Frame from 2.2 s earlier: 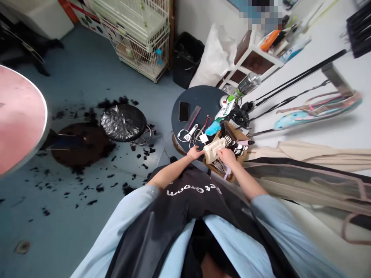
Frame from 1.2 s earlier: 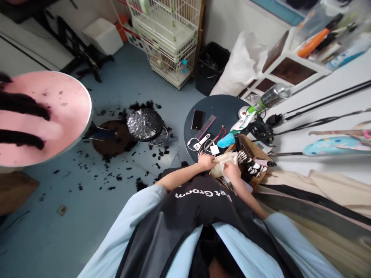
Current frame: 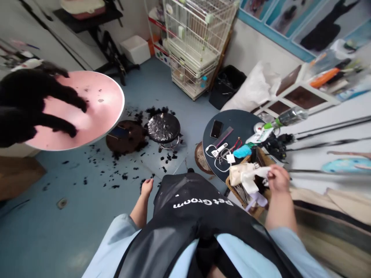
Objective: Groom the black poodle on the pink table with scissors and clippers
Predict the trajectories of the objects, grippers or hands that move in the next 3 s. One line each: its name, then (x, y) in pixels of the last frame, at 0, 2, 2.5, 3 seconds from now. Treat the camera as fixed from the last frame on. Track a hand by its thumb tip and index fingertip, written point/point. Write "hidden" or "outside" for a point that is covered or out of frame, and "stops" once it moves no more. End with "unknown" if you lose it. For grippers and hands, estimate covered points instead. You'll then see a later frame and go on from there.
white wet wipe: (259, 175) (204, 69) (222, 57) (237, 46)
left hand: (154, 178)/(155, 180) (207, 69)/(207, 73) unknown

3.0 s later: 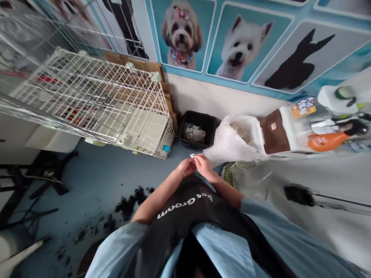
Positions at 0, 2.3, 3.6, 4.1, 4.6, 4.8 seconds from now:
white wet wipe: (193, 157) (158, 183) outside outside outside outside
left hand: (196, 160)/(198, 162) (140, 243)/(142, 243) outside unknown
right hand: (196, 159)/(193, 156) (144, 190)/(149, 189) outside outside outside outside

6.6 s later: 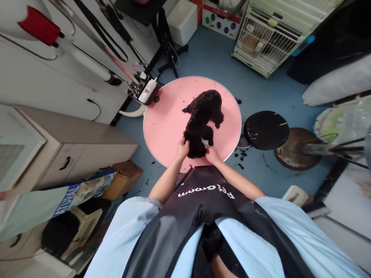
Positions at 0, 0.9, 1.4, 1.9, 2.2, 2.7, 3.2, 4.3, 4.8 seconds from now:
white wet wipe: (205, 144) (207, 134) (215, 145) (198, 132) (200, 136) (206, 131) (211, 130) (209, 133) (206, 143)
black poodle: (202, 119) (197, 116) (202, 113) (205, 111) (204, 111) (208, 110) (215, 108) (209, 115) (204, 121)
left hand: (189, 140)/(191, 143) (185, 133)/(185, 132) (198, 137)/(196, 132) (199, 140)/(199, 137) (198, 143)/(198, 140) (200, 139)/(201, 136) (204, 138)/(205, 130) (207, 148)/(206, 137) (199, 146)/(201, 143)
right hand: (206, 152)/(203, 153) (192, 139)/(199, 136) (213, 147)/(217, 142) (196, 138)/(195, 139) (198, 142)/(197, 144) (199, 138)/(199, 138) (202, 135)/(202, 135) (204, 140)/(206, 146) (200, 150)/(202, 154)

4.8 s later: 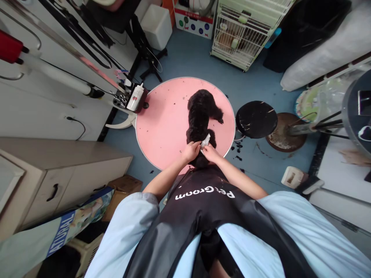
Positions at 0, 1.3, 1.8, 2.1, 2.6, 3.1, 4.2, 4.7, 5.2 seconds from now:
white wet wipe: (205, 141) (199, 154) (206, 162) (203, 168) (190, 184) hidden (191, 165) (188, 170) (183, 171)
black poodle: (201, 120) (186, 133) (184, 148) (178, 161) (181, 183) (180, 173) (175, 167) (177, 160) (178, 157)
left hand: (199, 146)/(200, 142) (193, 157)/(194, 158) (195, 167)/(199, 163) (188, 177)/(192, 174) (173, 190)/(185, 188) (199, 209)/(191, 192) (187, 190)/(182, 178) (185, 182)/(181, 172) (184, 180)/(180, 173)
right hand: (201, 149)/(203, 153) (196, 161)/(198, 163) (200, 172)/(202, 170) (198, 179)/(198, 176) (189, 197)/(181, 191) unknown

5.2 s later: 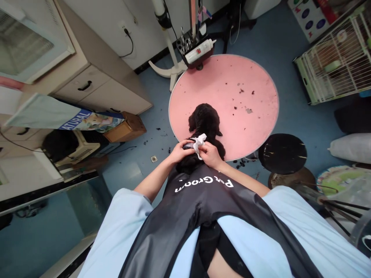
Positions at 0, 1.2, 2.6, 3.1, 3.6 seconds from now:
white wet wipe: (199, 144) (206, 147) (211, 145) (216, 134) (218, 140)
black poodle: (203, 130) (206, 128) (212, 127) stops
left hand: (195, 150)/(195, 143) (201, 148)/(202, 146) (201, 148)/(206, 139) unknown
right hand: (197, 150)/(195, 151) (205, 156)/(202, 156) (210, 152)/(214, 153) (205, 146)/(206, 136) (206, 155)/(211, 140)

